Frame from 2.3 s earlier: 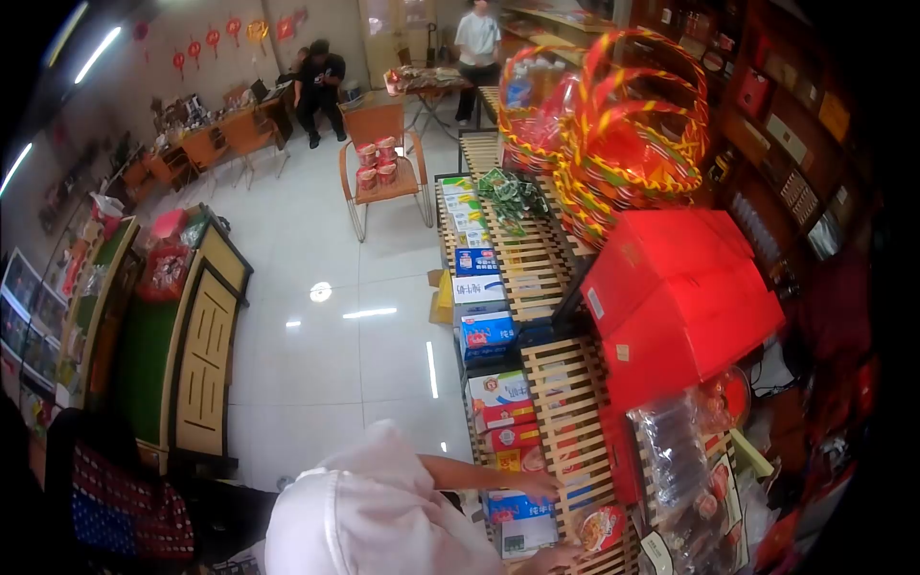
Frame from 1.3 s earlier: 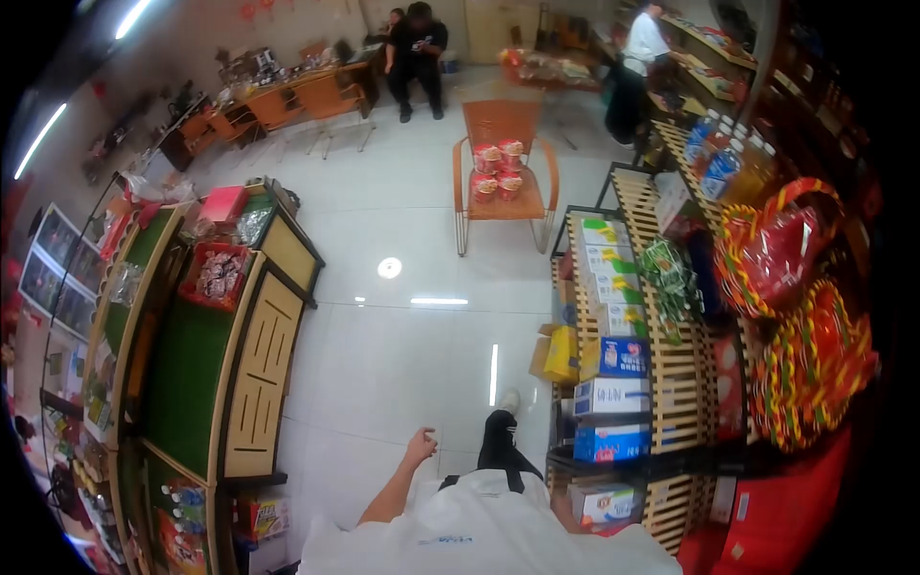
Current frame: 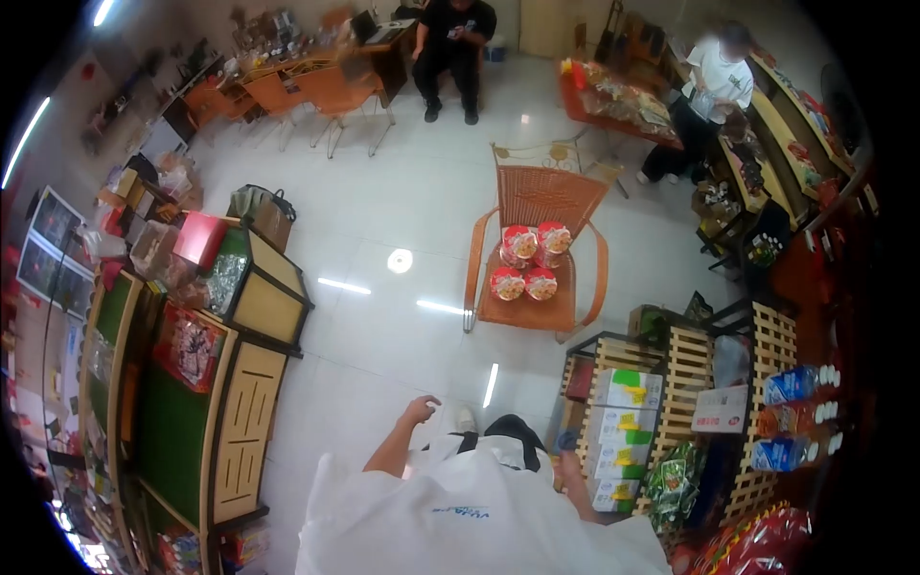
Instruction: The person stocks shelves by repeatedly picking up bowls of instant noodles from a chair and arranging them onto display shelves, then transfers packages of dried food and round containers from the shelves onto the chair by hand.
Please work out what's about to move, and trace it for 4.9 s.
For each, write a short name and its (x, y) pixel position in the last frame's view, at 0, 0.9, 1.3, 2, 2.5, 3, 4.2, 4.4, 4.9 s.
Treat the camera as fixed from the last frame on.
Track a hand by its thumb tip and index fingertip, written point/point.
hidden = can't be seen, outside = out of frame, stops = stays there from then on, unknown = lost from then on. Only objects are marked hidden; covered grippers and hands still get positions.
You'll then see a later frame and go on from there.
red instant noodle bowl: (553, 239) (554, 234) (560, 242) (541, 301) (482, 439) (406, 559) outside outside outside
left hand: (432, 414)/(438, 405) (544, 236)/(535, 222) (551, 234)/(546, 228) (530, 285)/(536, 283) (503, 432)/(495, 442) outside/(403, 568) outside outside outside
right hand: (561, 450)/(556, 457) (564, 222)/(571, 220) (571, 236)/(573, 241) (553, 308)/(547, 313) (477, 465)/(483, 458) (381, 574)/(391, 569) outside outside outside

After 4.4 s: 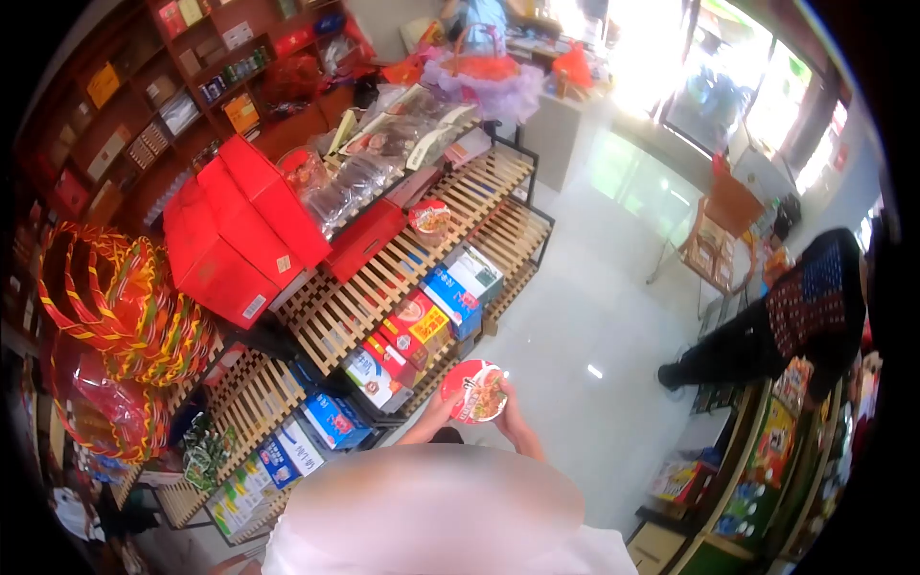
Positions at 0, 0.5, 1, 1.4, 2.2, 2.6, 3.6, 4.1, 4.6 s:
red instant noodle bowl: (474, 391) (396, 262) (397, 241) (399, 232) hidden hidden hidden hidden hidden
left hand: (462, 392)/(460, 380) (385, 273)/(384, 274) (390, 254)/(385, 256) (387, 239)/(383, 249) outside/(489, 574) (437, 562)/(442, 556) outside outside outside
right hand: (506, 381)/(485, 379) (415, 260)/(418, 261) (410, 246)/(411, 244) (431, 258)/(429, 257) (380, 503)/(382, 498) (359, 484)/(363, 476) (256, 571)/(262, 568) outside outside

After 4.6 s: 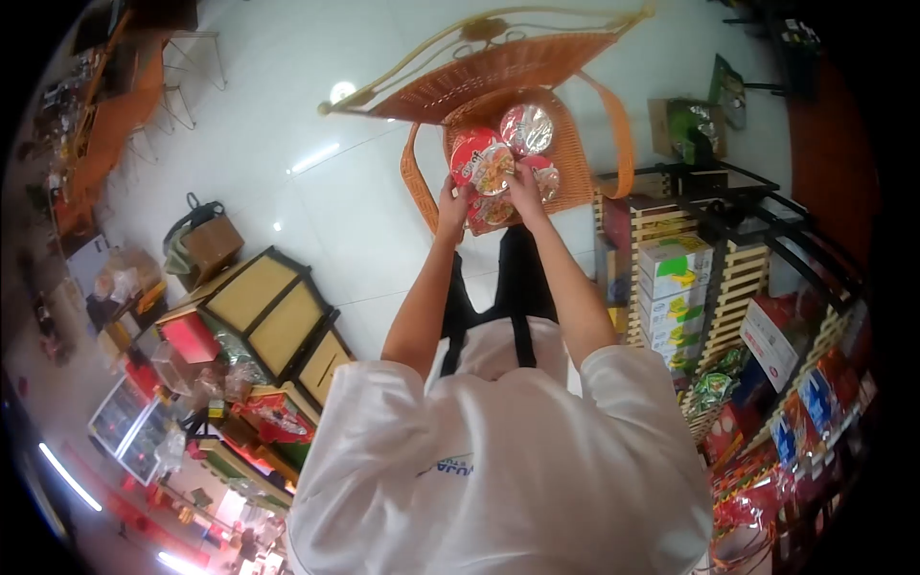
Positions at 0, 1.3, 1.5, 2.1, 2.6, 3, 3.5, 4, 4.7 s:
red instant noodle bowl: (483, 161) (500, 534) (488, 546) (500, 536) (509, 533) (552, 548) (580, 533) (617, 522) (647, 502)
left hand: (470, 182)/(464, 171) (489, 542)/(522, 523) (485, 554)/(514, 542) (506, 541)/(516, 536) (519, 536)/(516, 527) (561, 546)/(555, 541) (586, 535)/(581, 530) (616, 521)/(618, 515) (637, 503)/(639, 500)
right hand: (504, 174)/(509, 167) (475, 543)/(503, 531) (465, 549)/(483, 540) (487, 539)/(488, 530) (502, 539)/(497, 532) (542, 555)/(542, 550) (571, 539)/(573, 532) (609, 532)/(608, 525) (618, 514)/(621, 506)

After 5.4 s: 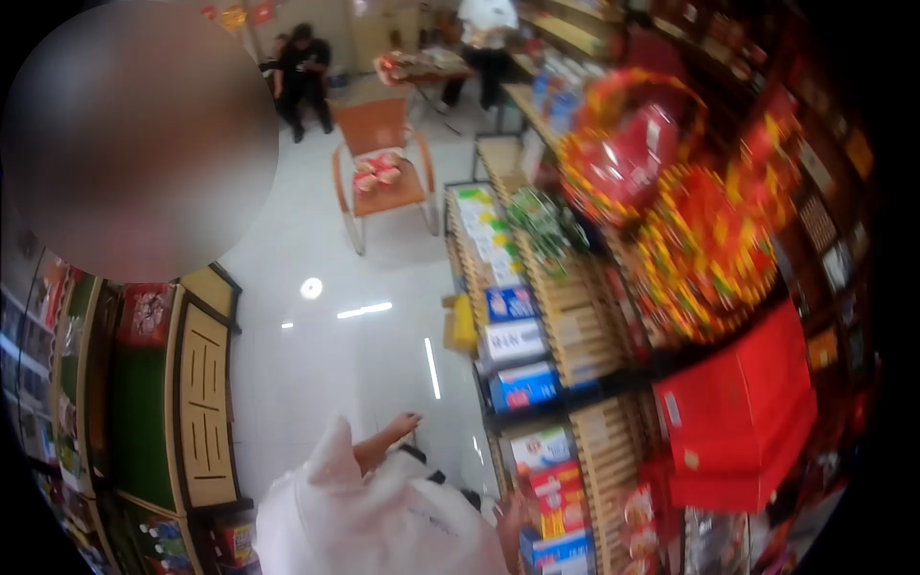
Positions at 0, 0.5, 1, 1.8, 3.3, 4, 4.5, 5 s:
red instant noodle bowl: (365, 183) (365, 183) (365, 183) (365, 183) (360, 185) (305, 199) (469, 250) (530, 395)
left hand: (423, 418)/(420, 419) (310, 428)/(305, 424) (348, 293)/(346, 296) (332, 245)/(332, 251) (359, 184)/(349, 182) (303, 197)/(287, 195) (457, 248)/(460, 245) (526, 381)/(537, 382)
right hand: (515, 495)/(518, 490) (439, 362)/(443, 356) (462, 301)/(464, 303) (415, 207)/(418, 212) (367, 185)/(369, 193) (317, 195)/(319, 204) (471, 257)/(486, 268) (517, 401)/(508, 417)

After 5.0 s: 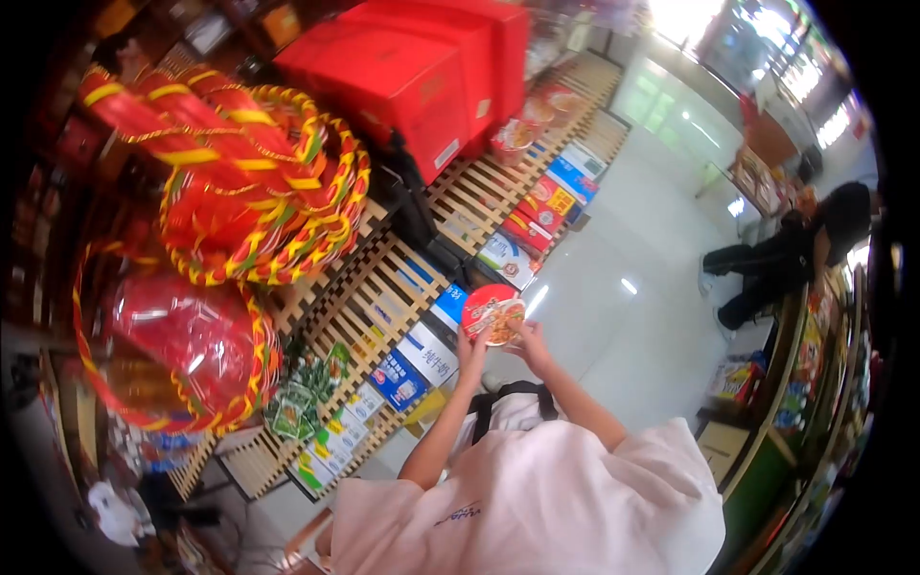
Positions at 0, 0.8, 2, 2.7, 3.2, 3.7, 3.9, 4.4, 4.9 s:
red instant noodle bowl: (493, 316) (492, 175) hidden hidden hidden hidden hidden hidden hidden
red instant noodle bowl: (348, 559) (348, 559) (348, 559) (348, 559) (348, 559) (349, 560) (351, 564) (364, 561) (412, 534)
left hand: (486, 329)/(476, 318) (496, 179)/(482, 182) (622, 479)/(621, 478) outside/(474, 572) (374, 564)/(378, 560) (352, 566)/(357, 567) (354, 574)/(358, 573) (364, 570)/(366, 569) (404, 544)/(406, 529)
right hand: (512, 325)/(520, 320) (508, 176)/(513, 183) (521, 469)/(516, 462) (381, 495)/(387, 489) (353, 549)/(356, 544) (342, 559)/(341, 551) (344, 561)/(344, 552) (355, 560)/(362, 549) (427, 542)/(434, 519)

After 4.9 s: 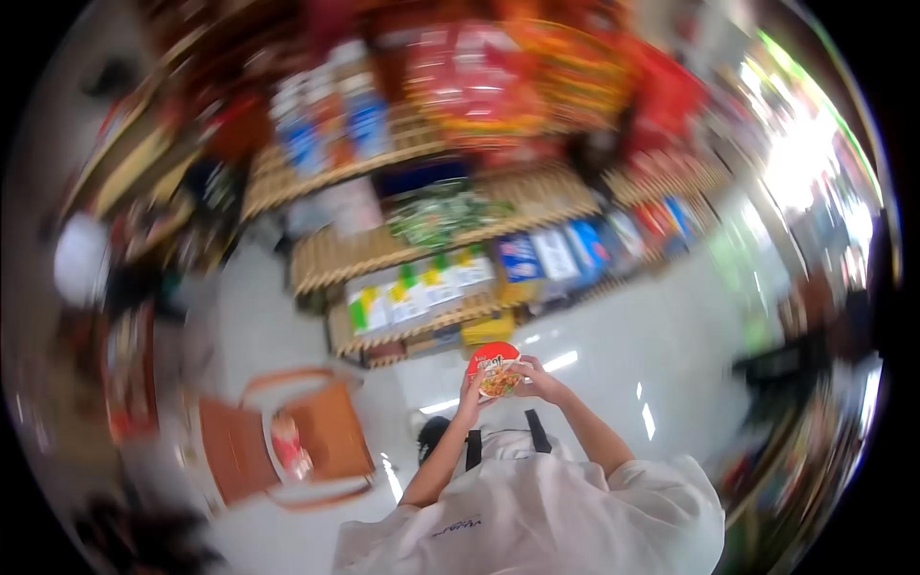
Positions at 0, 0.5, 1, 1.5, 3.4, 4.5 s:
red instant noodle bowl: (494, 369) (596, 394) (604, 269) (636, 223) hidden hidden
left hand: (483, 374)/(483, 369) (592, 383)/(584, 383) (594, 256)/(591, 255) (627, 231)/(617, 219) (632, 446)/(631, 445) (397, 486)/(405, 484)
right hand: (520, 371)/(522, 364) (617, 400)/(603, 401) (609, 277)/(608, 282) (646, 227)/(641, 232) (531, 381)/(533, 382) (315, 433)/(328, 430)

